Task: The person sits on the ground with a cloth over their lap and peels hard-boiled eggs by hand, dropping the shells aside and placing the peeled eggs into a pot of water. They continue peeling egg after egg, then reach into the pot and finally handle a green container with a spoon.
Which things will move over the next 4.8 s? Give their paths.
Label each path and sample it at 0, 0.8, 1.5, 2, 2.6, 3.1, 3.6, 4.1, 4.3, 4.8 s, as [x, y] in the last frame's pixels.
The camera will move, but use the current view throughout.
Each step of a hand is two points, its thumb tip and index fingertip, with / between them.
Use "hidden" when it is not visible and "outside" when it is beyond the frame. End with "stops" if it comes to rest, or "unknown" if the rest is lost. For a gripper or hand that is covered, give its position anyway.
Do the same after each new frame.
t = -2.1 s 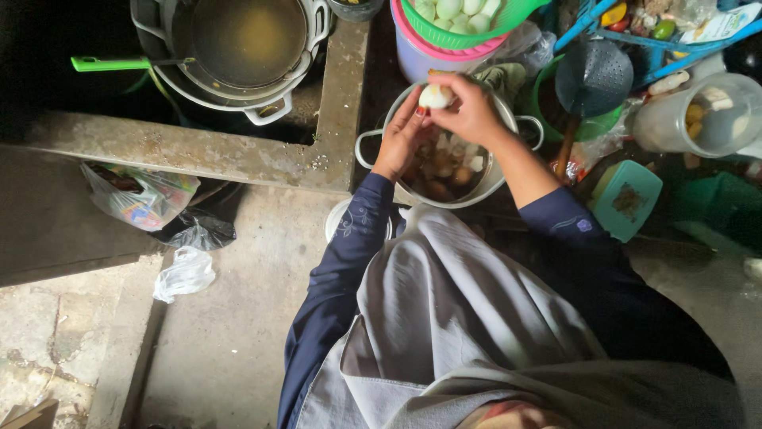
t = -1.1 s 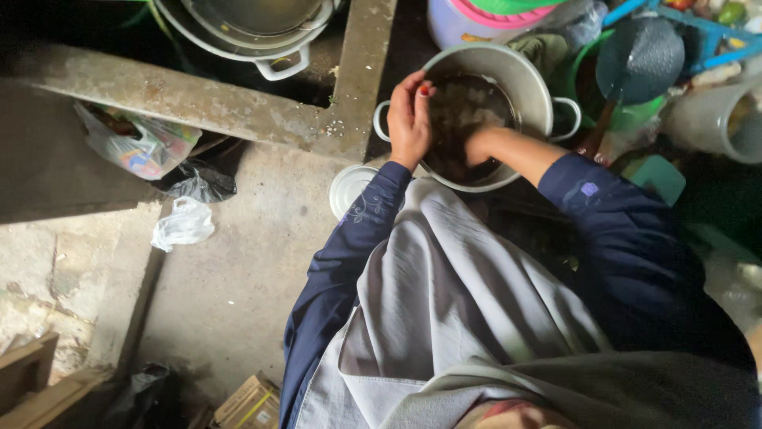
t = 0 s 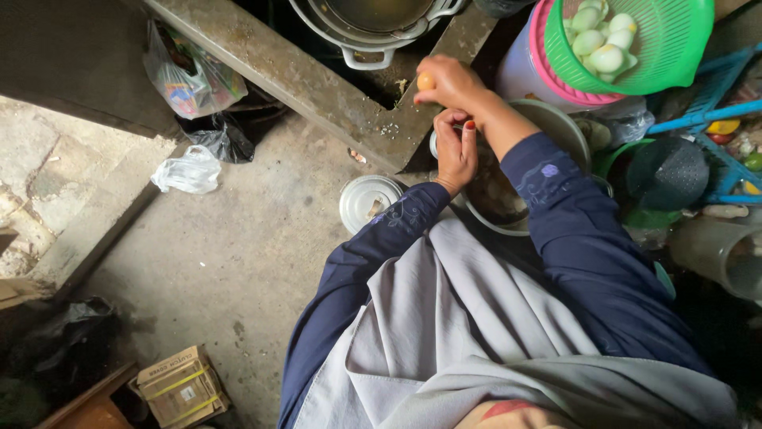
hard-boiled egg: [426, 82] [531, 140] [528, 140] [532, 137] [525, 134] [526, 134] [528, 141] [521, 136] [529, 140] [531, 141]
left hand: [470, 123]/[460, 114] [530, 154]/[534, 126] [529, 153]/[531, 129] [530, 151]/[533, 126] [526, 148]/[524, 123] [523, 139]/[531, 117] [523, 142]/[532, 126] [525, 146]/[527, 126] [530, 149]/[530, 132] [523, 142]/[532, 131]
right hand: [411, 97]/[416, 69] [533, 141]/[538, 129] [535, 142]/[538, 132] [552, 142]/[553, 136] [539, 138]/[540, 135] [543, 124]/[539, 135] [546, 137]/[539, 140] [521, 158]/[525, 159] [553, 126]/[543, 137] [558, 129]/[548, 130]

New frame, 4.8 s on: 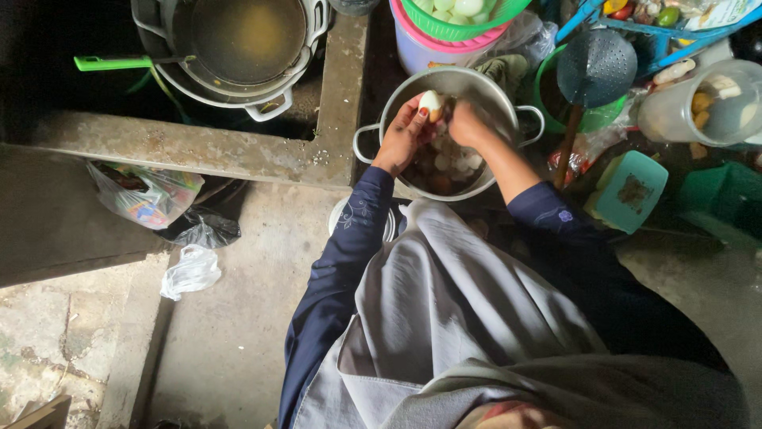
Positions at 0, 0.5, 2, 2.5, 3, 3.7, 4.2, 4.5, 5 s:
right hand: [446, 82]/[440, 87] [435, 78]/[435, 93] [437, 83]/[433, 84] [442, 121]/[443, 112] [439, 96]/[440, 93] [438, 83]/[436, 79] [435, 100]/[439, 102] [435, 89]/[432, 90] [443, 94]/[442, 93]

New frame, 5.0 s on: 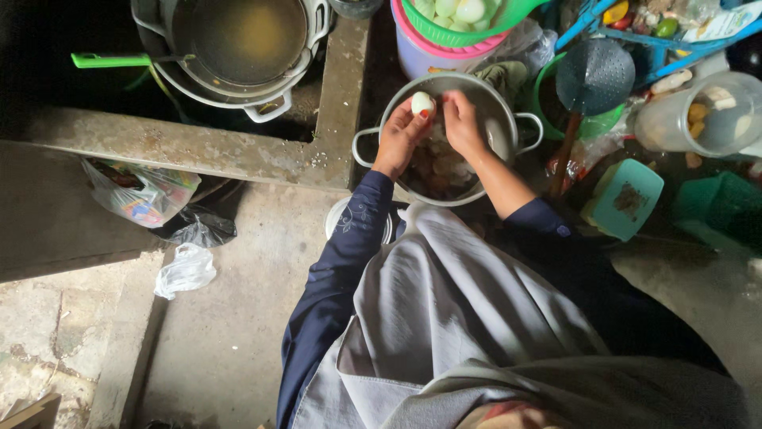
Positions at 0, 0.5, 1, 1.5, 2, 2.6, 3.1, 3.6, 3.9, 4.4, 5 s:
left hand: [423, 112]/[423, 96] [422, 112]/[426, 98] [425, 116]/[422, 96] [420, 111]/[421, 95] [420, 110]/[421, 92] [411, 107]/[416, 92] stops
right hand: [442, 98]/[441, 97] [441, 94]/[439, 88] [433, 100]/[434, 104] [447, 87]/[440, 89] [430, 85]/[430, 91] [441, 87]/[435, 93] [428, 101]/[427, 97] [431, 99]/[431, 93] [430, 97]/[430, 98] [443, 108]/[443, 106] [426, 103]/[425, 98]

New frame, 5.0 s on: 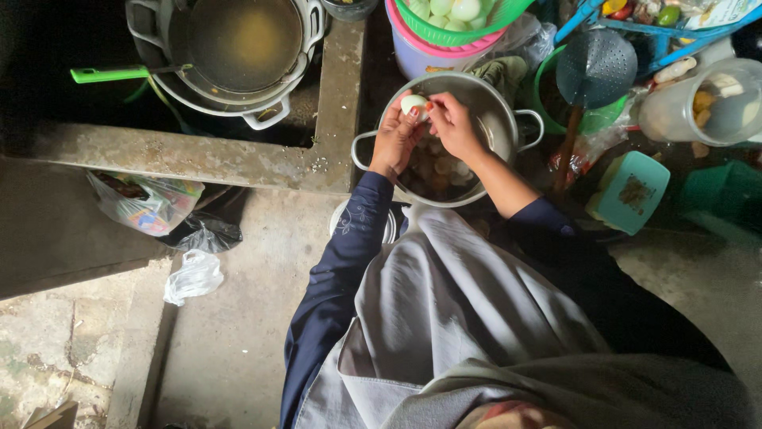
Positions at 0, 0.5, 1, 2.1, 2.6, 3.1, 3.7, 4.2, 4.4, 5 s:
hard-boiled egg: hidden hidden hidden hidden hidden hidden hidden [318, 99] [311, 107] [401, 107]
left hand: [414, 109]/[411, 90] [402, 102]/[415, 97] [405, 99]/[421, 102] [413, 117]/[414, 89] [398, 121]/[391, 96] [374, 120]/[381, 100] [392, 122]/[396, 109] [391, 152]/[399, 159] [374, 161]/[384, 166] [410, 120]/[388, 94]
right hand: [426, 106]/[424, 100] [434, 117]/[430, 105] [426, 121]/[431, 101] [434, 114]/[436, 84] unknown

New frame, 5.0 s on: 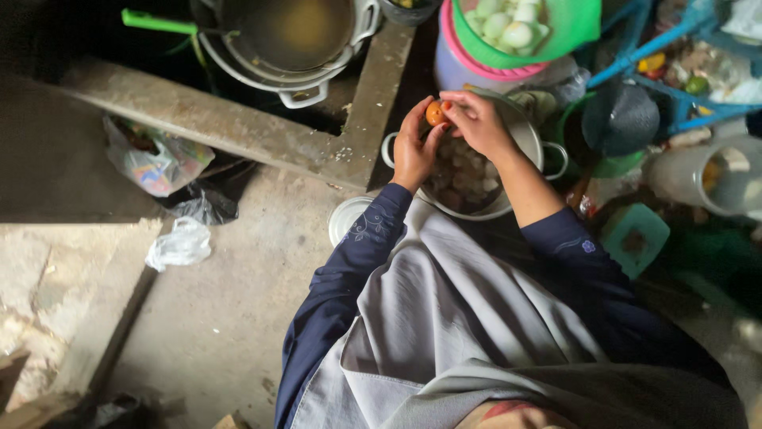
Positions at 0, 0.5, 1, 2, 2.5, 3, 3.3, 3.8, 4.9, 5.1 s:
hard-boiled egg: [437, 113] [461, 130] stops
left hand: [443, 127]/[428, 98] [460, 144]/[458, 115] [460, 142]/[454, 113] [459, 147]/[454, 120] stops
right hand: [448, 109]/[440, 99] [465, 131]/[464, 118] [471, 129]/[471, 119] [465, 134]/[464, 126] [470, 131]/[467, 123] [470, 131]/[470, 125] [473, 125]/[469, 121] [473, 131]/[471, 123] [470, 121]/[465, 123] [462, 126]/[460, 124]

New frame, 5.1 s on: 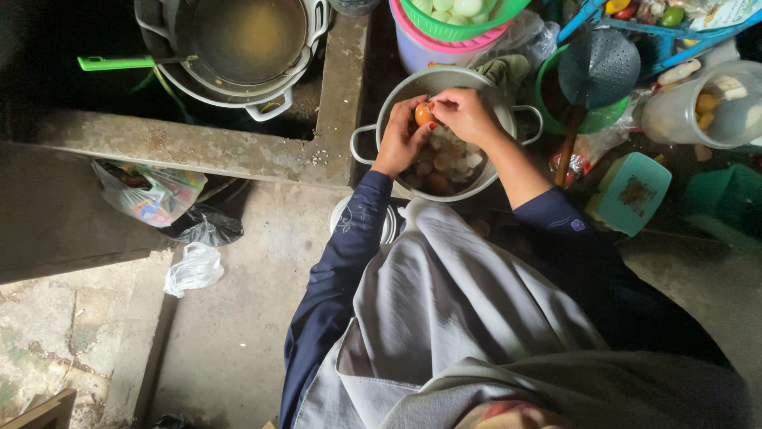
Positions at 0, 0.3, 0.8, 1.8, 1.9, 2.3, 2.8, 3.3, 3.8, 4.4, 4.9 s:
left hand: [432, 126]/[423, 98] [426, 119]/[420, 93] [424, 119]/[424, 99] [427, 120]/[422, 97] [427, 119]/[423, 98] [421, 114]/[421, 94] [425, 116]/[419, 94] [423, 115]/[423, 97] [427, 117]/[419, 91] [422, 112]/[422, 92] [421, 110]/[420, 91]
right hand: [430, 105]/[428, 103] [441, 106]/[439, 99] [435, 95]/[433, 95] [433, 99]/[435, 105] [434, 100]/[435, 108] [444, 98]/[440, 94] [436, 102]/[432, 101] [434, 101]/[433, 98] [435, 91]/[436, 94] [441, 94]/[438, 90] [428, 90]/[427, 94]

